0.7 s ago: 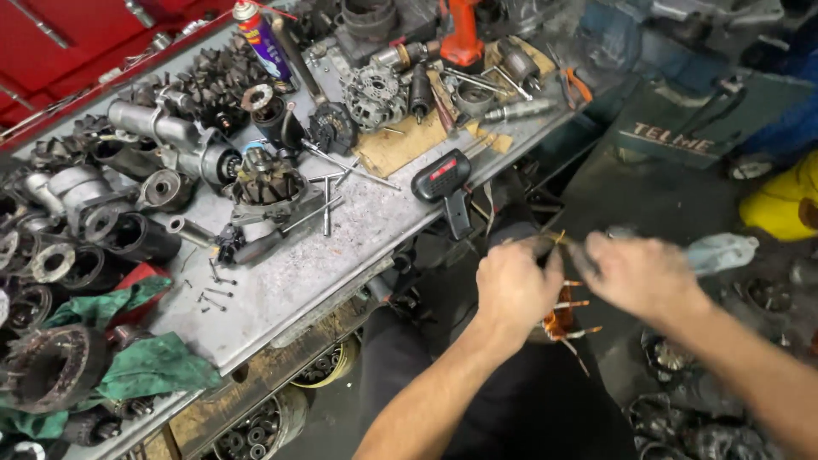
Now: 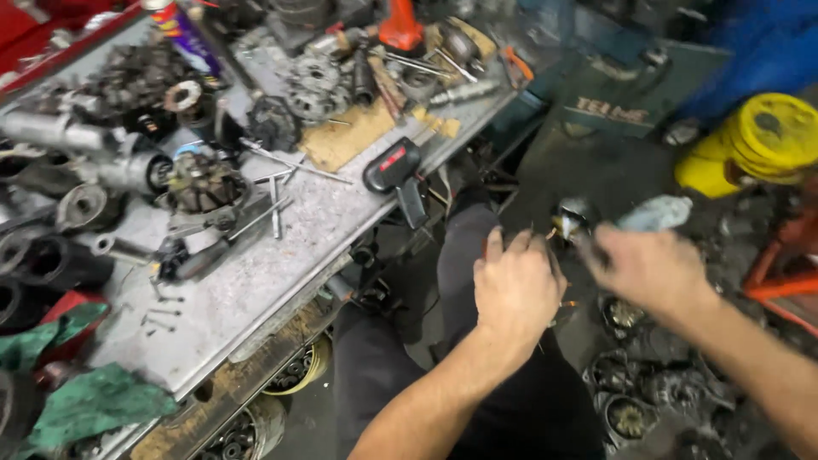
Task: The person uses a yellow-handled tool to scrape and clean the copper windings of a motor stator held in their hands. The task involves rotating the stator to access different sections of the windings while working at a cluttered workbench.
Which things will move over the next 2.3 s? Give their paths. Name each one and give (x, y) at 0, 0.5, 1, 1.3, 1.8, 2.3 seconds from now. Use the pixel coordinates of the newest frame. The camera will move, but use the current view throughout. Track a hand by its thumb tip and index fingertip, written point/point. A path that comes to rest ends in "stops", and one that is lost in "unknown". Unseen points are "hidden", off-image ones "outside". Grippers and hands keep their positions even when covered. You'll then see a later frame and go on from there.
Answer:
copper-wound motor stator: (539, 302) (538, 299) (538, 298) (513, 307) (523, 313) (523, 306)
yellow and black scraping tool: (588, 244) (600, 223) (613, 225) (633, 237) (574, 257) (569, 232)
left hand: (547, 265)/(536, 251) (549, 260)/(542, 256) (549, 255)/(544, 248) (530, 268)/(528, 256) (541, 276)/(544, 265) (532, 254)/(535, 245)
right hand: (587, 248)/(622, 254) (604, 224)/(638, 242) (618, 225)/(646, 245) (638, 241)/(649, 241) (581, 262)/(592, 262) (581, 236)/(617, 254)

